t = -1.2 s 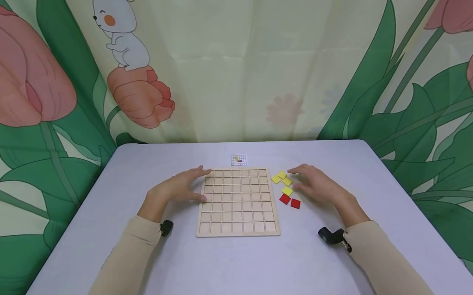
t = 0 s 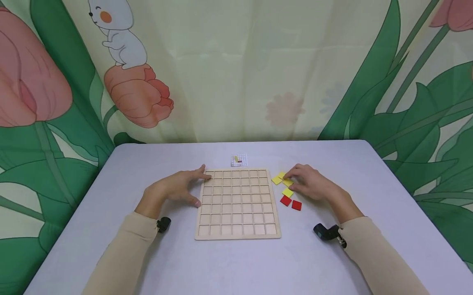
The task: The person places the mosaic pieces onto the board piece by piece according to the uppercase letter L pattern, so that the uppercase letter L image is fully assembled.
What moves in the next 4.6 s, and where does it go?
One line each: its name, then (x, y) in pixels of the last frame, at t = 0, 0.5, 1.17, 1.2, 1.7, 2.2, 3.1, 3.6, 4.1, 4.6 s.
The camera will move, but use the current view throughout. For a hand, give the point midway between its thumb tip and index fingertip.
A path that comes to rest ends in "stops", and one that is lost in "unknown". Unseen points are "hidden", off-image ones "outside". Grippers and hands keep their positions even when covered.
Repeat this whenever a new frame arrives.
yellow square tile: (287, 183) (288, 185) (287, 178) (286, 178) (276, 175) (260, 172) (243, 171) (241, 169) (233, 174) (228, 178)
right hand: (290, 185) (291, 186) (287, 180) (287, 179) (277, 178) (261, 175) (245, 172) (242, 171) (233, 175) (228, 179)

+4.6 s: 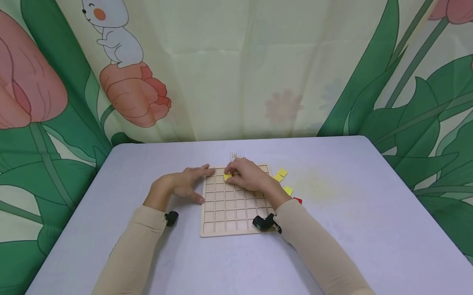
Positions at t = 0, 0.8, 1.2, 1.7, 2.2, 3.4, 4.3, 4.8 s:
right hand: (227, 178) (231, 176) (242, 173) (254, 169) (270, 165) (284, 171) (287, 170) (283, 165)

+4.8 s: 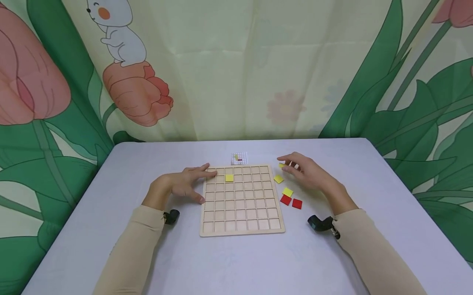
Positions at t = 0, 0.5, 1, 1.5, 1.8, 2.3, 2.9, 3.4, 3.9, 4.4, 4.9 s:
yellow square tile: (282, 166) (275, 163) (262, 165) (246, 169) (237, 176) (232, 181) (229, 184) stops
right hand: (284, 165) (276, 166) (263, 167) (248, 170) (239, 175) (232, 182) (229, 184) (229, 185) (240, 181) (259, 180) (273, 180)

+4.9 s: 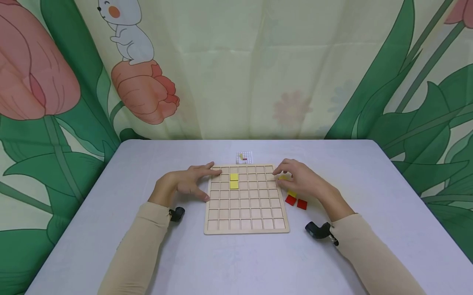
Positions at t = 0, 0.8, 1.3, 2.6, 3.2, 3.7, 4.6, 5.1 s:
yellow square tile: (284, 178) (284, 178) (285, 178) (282, 173) (268, 171) (253, 179) (236, 189) (234, 192)
right hand: (278, 180) (287, 179) (287, 181) (285, 176) (269, 175) (255, 182) (238, 193) (234, 196)

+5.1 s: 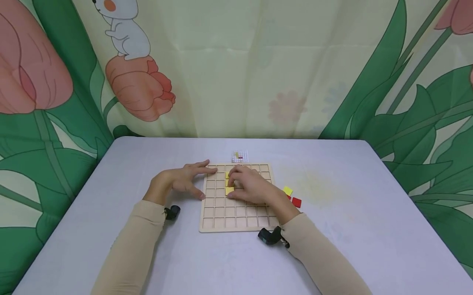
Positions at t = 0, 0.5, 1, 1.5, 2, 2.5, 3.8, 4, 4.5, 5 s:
right hand: (230, 194) (231, 194) (241, 185) (261, 183) (273, 181) (283, 181) (290, 191) (290, 188) (294, 193) (293, 192)

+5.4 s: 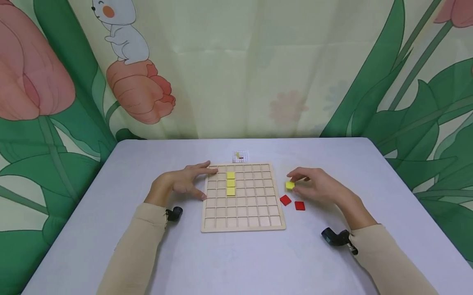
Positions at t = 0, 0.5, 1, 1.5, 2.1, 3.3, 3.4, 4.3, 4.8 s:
yellow square tile: (290, 185) (283, 178) (272, 177) (258, 177) (242, 185) (231, 199) stops
right hand: (294, 185) (287, 178) (276, 177) (262, 179) (246, 184) (233, 201) (233, 201) (247, 193) (263, 188)

